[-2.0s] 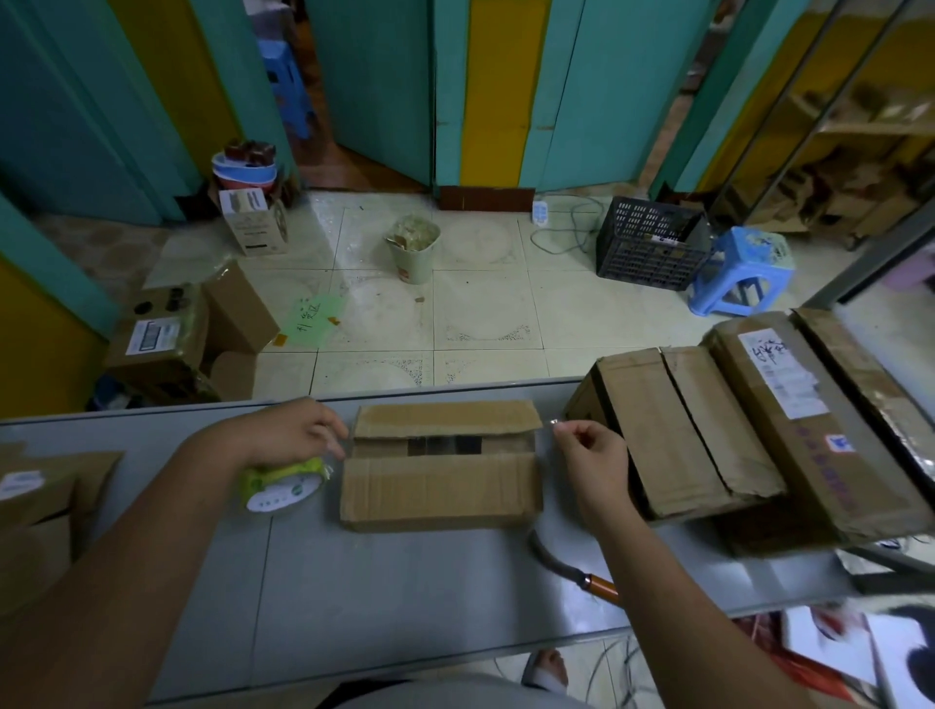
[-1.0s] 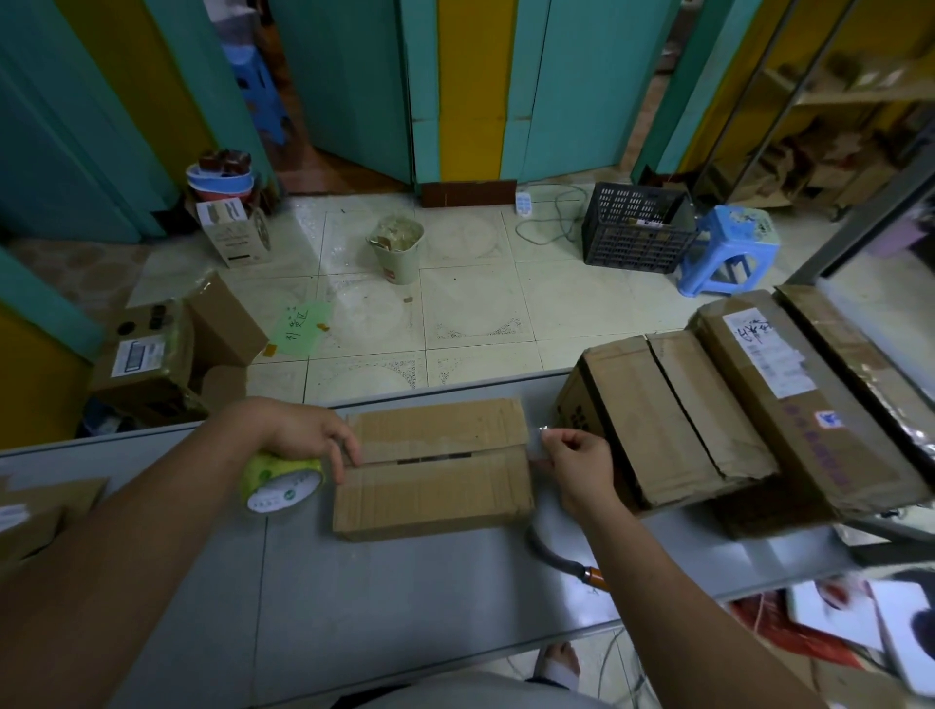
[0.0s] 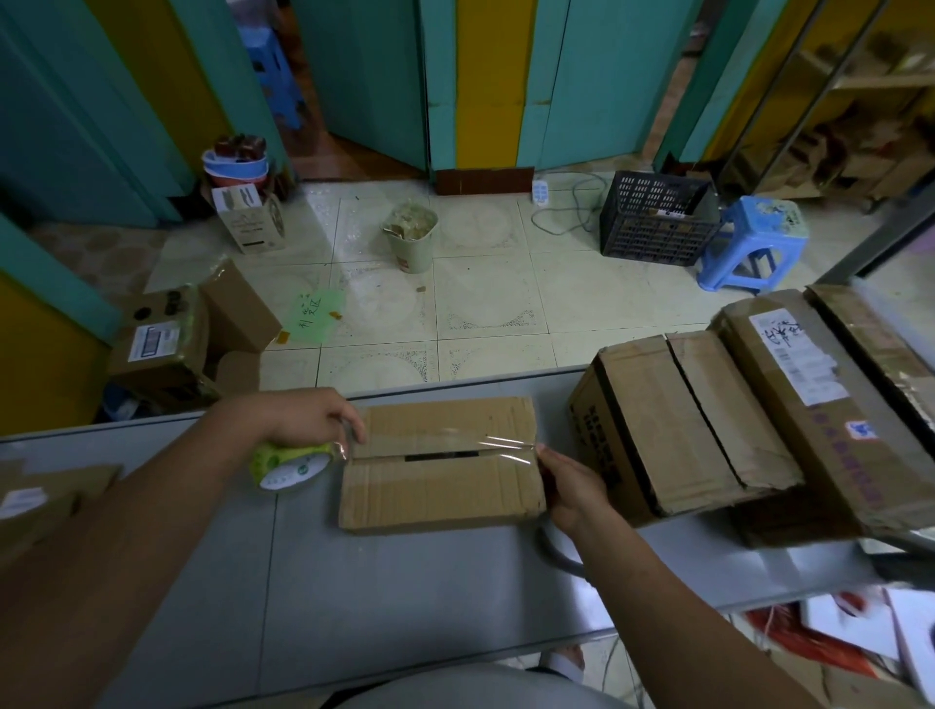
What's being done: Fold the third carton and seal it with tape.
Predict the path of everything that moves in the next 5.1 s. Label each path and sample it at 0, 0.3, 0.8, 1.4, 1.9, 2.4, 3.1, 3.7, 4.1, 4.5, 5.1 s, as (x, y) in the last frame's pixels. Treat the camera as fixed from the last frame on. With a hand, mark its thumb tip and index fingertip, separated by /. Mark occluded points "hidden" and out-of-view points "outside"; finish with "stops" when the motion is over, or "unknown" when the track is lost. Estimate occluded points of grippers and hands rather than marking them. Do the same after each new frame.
small brown cardboard carton: (443, 465) (442, 464) (439, 464) (440, 463) (441, 463) (462, 451) (476, 436) (472, 440) (471, 439) (464, 423) (469, 427)
yellow-green roll of clear tape: (294, 463) (283, 472) (289, 488) (285, 485) (302, 508) (373, 558) (406, 546) (406, 546) (393, 553) (421, 548) (444, 544)
curved knife with orange handle: (573, 567) (573, 567) (573, 567) (573, 567) (573, 567) (573, 567) (573, 567) (573, 567) (573, 567) (573, 567) (600, 580)
left hand: (331, 431)/(362, 447) (332, 441)/(322, 441) (330, 450)/(337, 459) (322, 443)/(338, 455) (335, 462)/(344, 471) (385, 504)/(392, 515) (405, 499)/(414, 503) (408, 506)/(415, 505) (412, 510)/(413, 511) (427, 506)/(427, 504) (446, 500)/(448, 497)
right hand: (532, 451)/(527, 458) (532, 451)/(525, 453) (528, 451)/(523, 454) (534, 453)/(528, 455) (529, 442)/(531, 450) (490, 389)/(512, 387) (493, 374)/(523, 372) (431, 443)/(428, 405) (414, 504)/(417, 443) (431, 498)/(419, 441) (609, 599)/(618, 553)

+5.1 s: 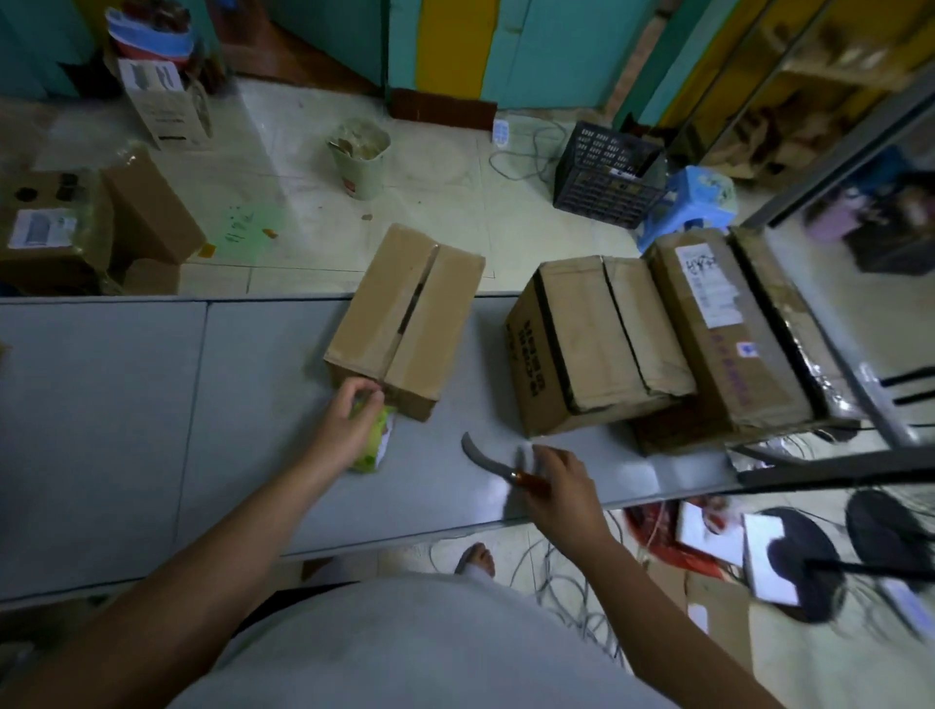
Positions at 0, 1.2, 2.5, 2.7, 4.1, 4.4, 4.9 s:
yellow-green roll of clear tape: (373, 437) (358, 439) (342, 438) (341, 435) (350, 422) (367, 421) (388, 409)
curved knife with orange handle: (516, 475) (402, 401) (467, 452) stops
left hand: (377, 396)/(380, 394) (374, 405)/(359, 342) (366, 408)/(354, 343) (364, 412)/(355, 344) (376, 405)/(374, 334) (394, 405)/(392, 331) (400, 409)/(399, 413)
right hand: (522, 492)/(534, 455) (420, 415)/(415, 418) (432, 418)/(427, 407) (372, 378)/(376, 361) (396, 370)/(388, 371) (395, 401)/(393, 402) (426, 378)/(421, 390)

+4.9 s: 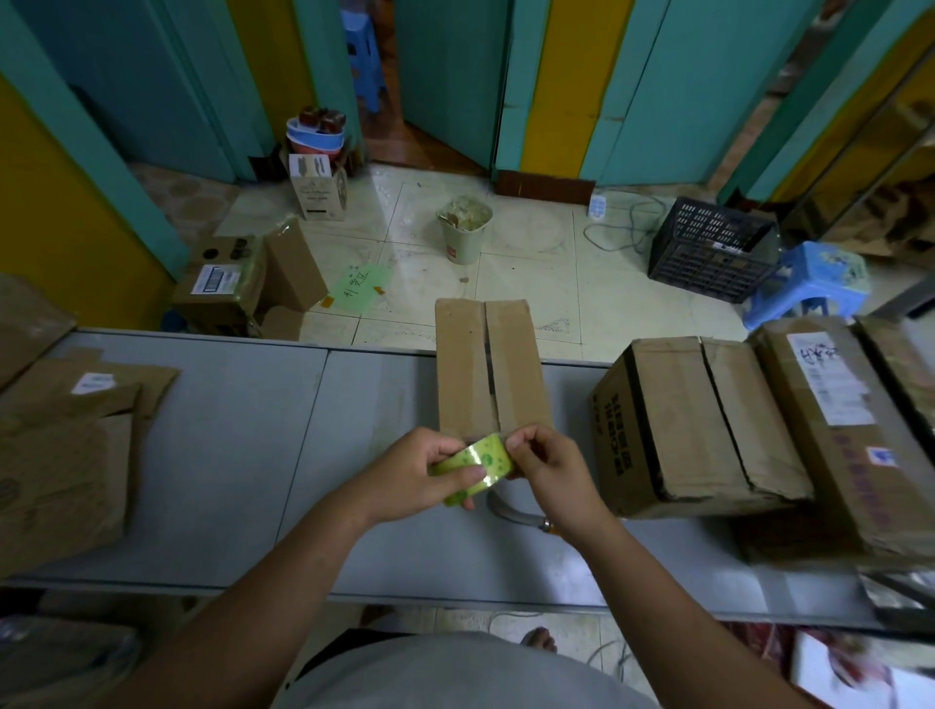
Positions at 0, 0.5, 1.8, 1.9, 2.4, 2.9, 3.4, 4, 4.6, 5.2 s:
small brown cardboard carton: (491, 379) (491, 379) (491, 379) (491, 379) (491, 379) (491, 379) (491, 379) (468, 379) stops
yellow-green roll of clear tape: (473, 468) (442, 470) (376, 452) (372, 453) (381, 452) (382, 453) (394, 453) (415, 492) (414, 482) (398, 482)
left hand: (486, 470)/(483, 473) (476, 460)/(434, 484) (419, 432)/(367, 442) (418, 434)/(360, 439) (428, 436)/(373, 437) (427, 437)/(377, 436) (435, 439)/(390, 442) (449, 462)/(438, 394) (447, 459)/(448, 400) (433, 457)/(443, 398)
right hand: (512, 442)/(506, 453) (531, 440)/(523, 448) (565, 425)/(564, 437) (566, 427)/(564, 437) (565, 434)/(563, 445) (558, 436)/(556, 446) (550, 444)/(547, 443) (545, 406)/(543, 401) (542, 419)/(534, 419) (547, 544)/(543, 534)

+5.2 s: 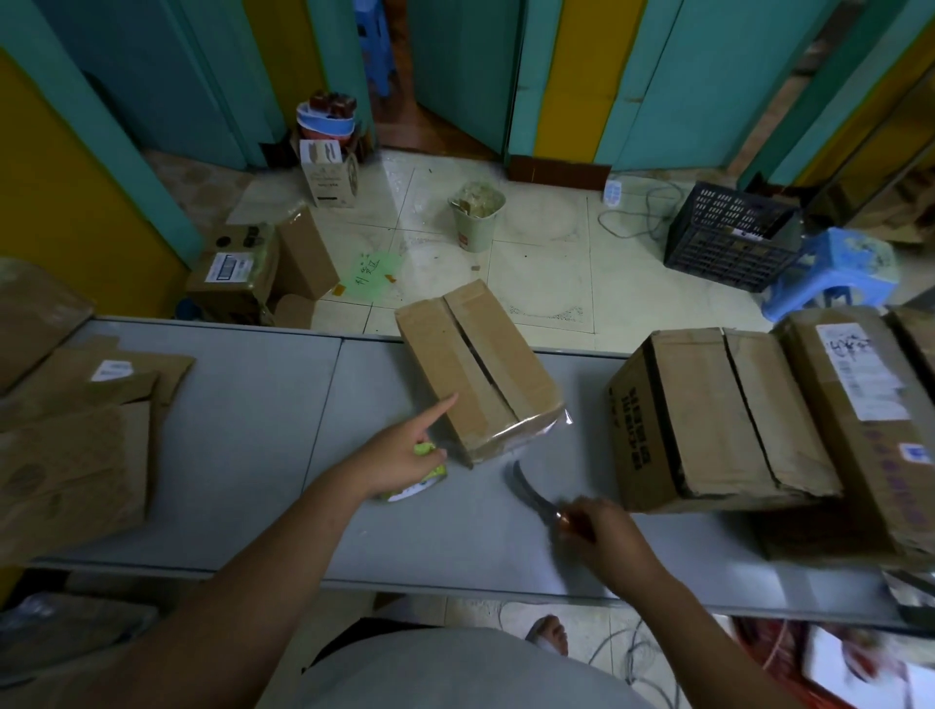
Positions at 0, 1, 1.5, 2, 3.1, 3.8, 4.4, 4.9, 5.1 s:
yellow-green roll of clear tape: (413, 472) (406, 484) (401, 481) (405, 455) (354, 467) stops
curved knife with orange handle: (560, 517) (472, 466) (503, 512) (550, 536) stops
left hand: (449, 448)/(459, 388) (452, 473)/(458, 390) (449, 470)/(463, 390) (437, 458)/(452, 377) (464, 441)/(460, 441) (426, 448)/(423, 427) (482, 454)/(480, 444) (436, 465)/(463, 440) (438, 464)/(451, 443)
right hand: (562, 536)/(559, 526) (480, 461)/(486, 484) (504, 512)/(519, 536) (551, 560)/(553, 530) (552, 388)/(564, 370) (529, 441)/(535, 421) (503, 464)/(500, 442) (537, 470)/(506, 436) (537, 463)/(520, 437)

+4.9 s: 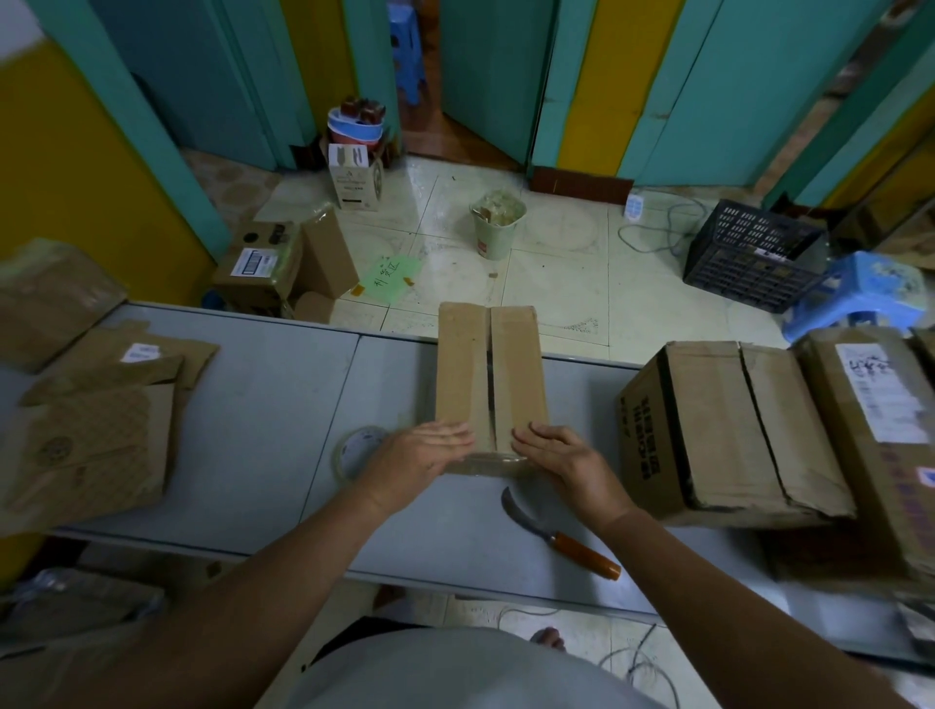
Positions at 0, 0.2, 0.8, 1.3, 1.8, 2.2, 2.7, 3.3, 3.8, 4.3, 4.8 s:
small brown cardboard carton: (491, 387) (490, 386) (490, 386) (490, 386) (490, 386) (490, 386) (490, 386) (492, 377) (486, 380) (507, 407) (499, 388)
left hand: (445, 462)/(473, 439) (447, 461)/(461, 442) (430, 463)/(433, 443) (428, 460)/(429, 450) (428, 457)/(432, 441) (426, 450)/(441, 428) (425, 446)/(442, 427) (431, 437)/(442, 420) (443, 420)/(419, 404) (458, 422)/(435, 374) (426, 408)/(385, 382)
right hand: (545, 473)/(516, 438) (545, 467)/(530, 439) (554, 472)/(552, 456) (555, 470)/(549, 457) (563, 471)/(552, 455) (556, 454)/(546, 441) (550, 441)/(546, 431) (543, 449)/(545, 427) (534, 459)/(542, 438) (568, 436)/(573, 421) (566, 431)/(584, 417)

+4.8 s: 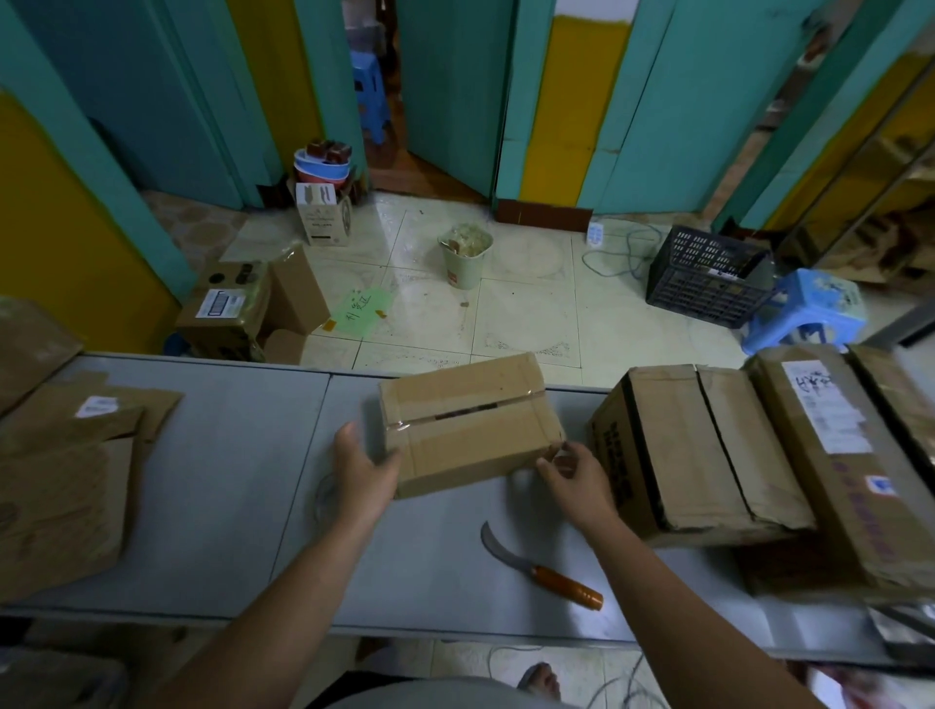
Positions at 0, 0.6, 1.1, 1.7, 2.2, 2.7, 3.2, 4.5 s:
yellow-green roll of clear tape: (340, 500) (340, 500) (340, 500) (340, 500) (336, 505) (409, 471) (436, 494) (454, 501)
left hand: (399, 446)/(356, 422) (417, 420)/(372, 380) (481, 478)/(414, 448) (431, 462)/(416, 426) (362, 553)/(340, 551) (434, 505)/(423, 500) (448, 539)/(425, 533) (471, 535)/(445, 538)
right hand: (540, 460)/(557, 445) (515, 498)/(518, 504) (532, 437)/(559, 403) (510, 475)/(526, 451) (522, 479)/(518, 470) (441, 485)/(442, 427) (480, 468)/(472, 464) (496, 464)/(490, 471)

